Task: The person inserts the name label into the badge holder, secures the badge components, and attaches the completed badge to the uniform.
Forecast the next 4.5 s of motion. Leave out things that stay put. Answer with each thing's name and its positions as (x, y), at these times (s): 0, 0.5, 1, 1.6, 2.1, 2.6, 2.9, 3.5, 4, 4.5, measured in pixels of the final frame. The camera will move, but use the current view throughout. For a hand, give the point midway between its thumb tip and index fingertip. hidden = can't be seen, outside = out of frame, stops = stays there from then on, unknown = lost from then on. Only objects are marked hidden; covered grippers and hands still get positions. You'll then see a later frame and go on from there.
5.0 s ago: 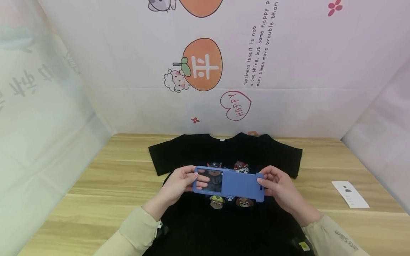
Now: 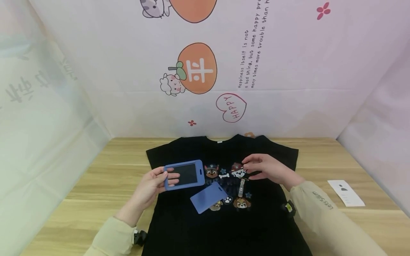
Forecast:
blue badge holder frame with clear window: (184, 175) (188, 176) (190, 176) (191, 176) stops
left hand: (174, 171) (179, 171) (181, 172) stops
right hand: (248, 164) (270, 163) (302, 163) (329, 168) (352, 176) (358, 183) (356, 186) (350, 188) (348, 187) (347, 189)

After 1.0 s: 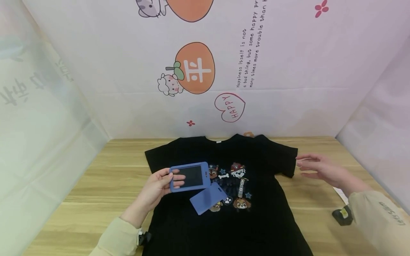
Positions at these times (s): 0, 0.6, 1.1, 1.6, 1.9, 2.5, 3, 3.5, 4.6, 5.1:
white printed name card: (342, 194) (342, 194) (342, 194) (342, 194) (342, 194) (342, 194) (342, 194) (346, 193) (329, 190) (320, 188)
right hand: (302, 162) (329, 167) (352, 174) (358, 182) (356, 184) (350, 186) (348, 186) (347, 187) unknown

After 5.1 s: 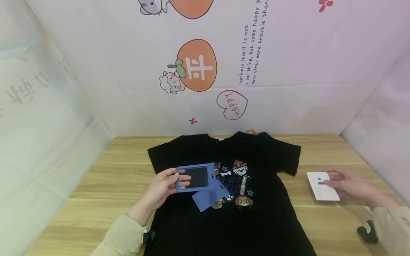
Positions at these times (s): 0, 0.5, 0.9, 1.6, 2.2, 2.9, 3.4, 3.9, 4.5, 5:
blue badge holder frame with clear window: (195, 178) (195, 177) (196, 177) (198, 177) (205, 179) (210, 181) (211, 182) (212, 180) (221, 181) (223, 182)
white printed name card: (323, 186) (307, 185) (292, 186) (270, 185) (248, 185) (238, 183) (233, 184) (234, 180) (233, 176) (229, 179)
left hand: (186, 173) (187, 172) (187, 172) (189, 173) (195, 175) (200, 176) (201, 176) (203, 174) (209, 174) (213, 177)
right hand: (328, 177) (311, 176) (296, 176) (275, 174) (257, 172) (252, 171) (248, 174) (248, 171) (248, 166) (243, 168)

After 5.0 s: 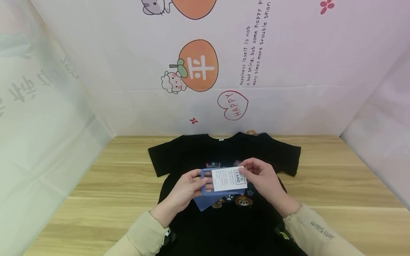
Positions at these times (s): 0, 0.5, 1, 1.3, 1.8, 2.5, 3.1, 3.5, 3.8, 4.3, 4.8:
blue badge holder frame with clear window: (223, 181) (225, 182) (225, 183) (224, 183) (223, 183) (222, 184) (206, 178) (194, 179) (188, 180) (183, 180) (182, 179)
white printed name card: (229, 178) (225, 180) (223, 183) (221, 183) (220, 183) (218, 184) (203, 179) (192, 179) (185, 180) (179, 180) (179, 179)
left hand: (213, 176) (214, 177) (215, 179) (214, 179) (213, 179) (211, 179) (197, 176) (186, 176) (179, 177) (174, 177) (173, 177)
right hand: (243, 168) (240, 170) (237, 173) (236, 174) (237, 171) (233, 174) (237, 169) (233, 168) (228, 170) (224, 176) (219, 185)

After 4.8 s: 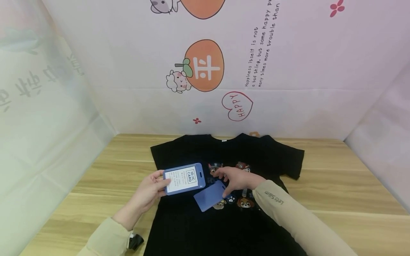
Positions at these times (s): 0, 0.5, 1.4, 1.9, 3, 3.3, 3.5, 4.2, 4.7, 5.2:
blue badge holder frame with clear window: (184, 179) (185, 179) (185, 177) (185, 176) (190, 176) (190, 177) (191, 178) (198, 179) (202, 179) (203, 178)
solid blue badge back plate: (212, 196) (213, 195) (213, 193) (213, 191) (215, 186) (223, 181) (228, 176) (233, 169) (231, 174) (229, 173)
white printed name card: (181, 179) (182, 179) (182, 177) (182, 176) (187, 176) (189, 177) (189, 178) (196, 180) (200, 179) (200, 178)
left hand: (176, 176) (176, 176) (176, 174) (176, 174) (181, 173) (182, 174) (183, 175) (190, 177) (194, 174) (194, 173)
right hand: (222, 186) (222, 190) (222, 189) (221, 185) (226, 176) (234, 173) (241, 169) (250, 163) (247, 167) (246, 167)

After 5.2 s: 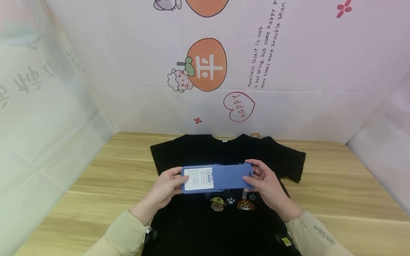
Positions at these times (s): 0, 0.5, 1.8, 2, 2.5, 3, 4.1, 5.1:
blue badge holder frame with clear window: (203, 178) (204, 179) (208, 180) (208, 180) (209, 180) (210, 180) (212, 180) (213, 181)
solid blue badge back plate: (233, 176) (237, 176) (235, 178) (234, 178) (232, 179) (231, 179) (225, 179) (221, 179)
left hand: (195, 174) (195, 173) (200, 174) (200, 175) (201, 175) (201, 175) (203, 176) (204, 176)
right hand: (247, 169) (251, 170) (249, 172) (249, 172) (247, 172) (248, 171) (243, 174) (239, 174)

